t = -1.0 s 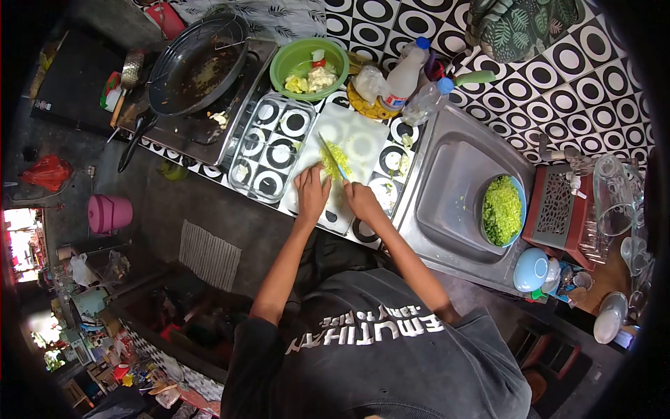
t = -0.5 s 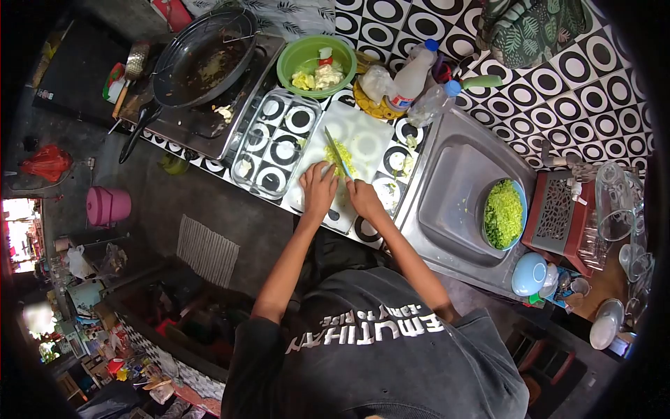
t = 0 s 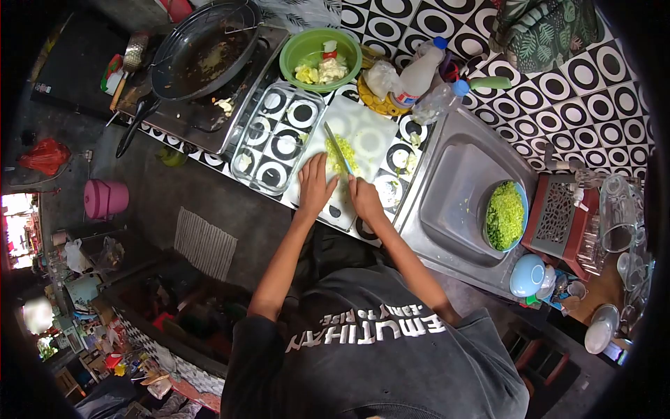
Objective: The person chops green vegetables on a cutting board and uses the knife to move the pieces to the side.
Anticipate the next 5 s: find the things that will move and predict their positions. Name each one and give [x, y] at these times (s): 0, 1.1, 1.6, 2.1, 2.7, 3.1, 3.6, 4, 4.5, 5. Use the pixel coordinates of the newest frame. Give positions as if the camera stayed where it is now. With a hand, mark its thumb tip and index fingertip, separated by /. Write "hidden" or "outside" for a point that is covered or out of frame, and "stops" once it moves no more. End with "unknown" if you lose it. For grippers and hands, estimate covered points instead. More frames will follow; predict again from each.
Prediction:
kitchen knife with light blue handle: [339, 152] [341, 165] [351, 153] [358, 160] [342, 153] [339, 155] [337, 152] [338, 148] [340, 147] [334, 143]
left hand: [337, 176]/[325, 153] [334, 168]/[329, 155] [338, 161]/[327, 134] [335, 173]/[328, 149] [334, 174]/[327, 155] [331, 174]/[325, 158] [324, 178]/[330, 162] [322, 171]/[320, 151] [330, 162]/[331, 148] [325, 175]/[327, 162]
right hand: [350, 175]/[355, 189] [351, 190]/[353, 205] [363, 179]/[362, 198] [369, 182]/[369, 204] [352, 177]/[358, 191] [348, 175]/[353, 194] [346, 174]/[348, 196] [345, 170]/[349, 189] [347, 166]/[349, 187] [339, 165]/[343, 183]

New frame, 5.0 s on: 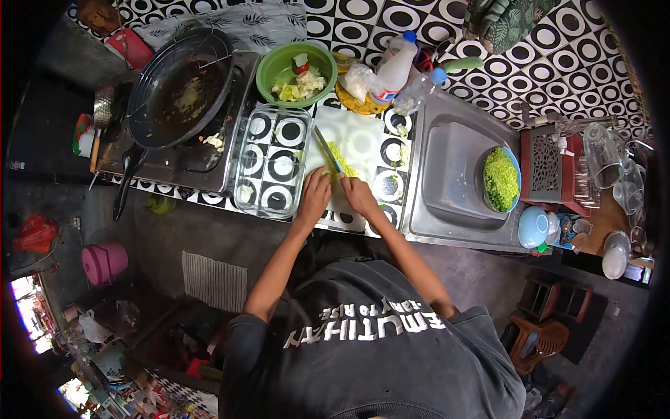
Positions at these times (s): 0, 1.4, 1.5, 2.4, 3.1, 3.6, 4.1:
kitchen knife with light blue handle: [330, 153] [339, 159] [337, 158] [372, 159] [349, 166] [337, 165] [342, 162]
left hand: [328, 186]/[328, 173] [339, 187]/[328, 162] [338, 186]/[328, 162] [345, 158]/[337, 133] [337, 187]/[327, 164] [338, 191]/[329, 169] [335, 183]/[329, 166]
right hand: [341, 173]/[347, 189] [354, 181]/[355, 196] [349, 181]/[353, 195] [382, 183]/[377, 201] [367, 187]/[368, 201] [350, 187]/[356, 199] [359, 184]/[363, 196]

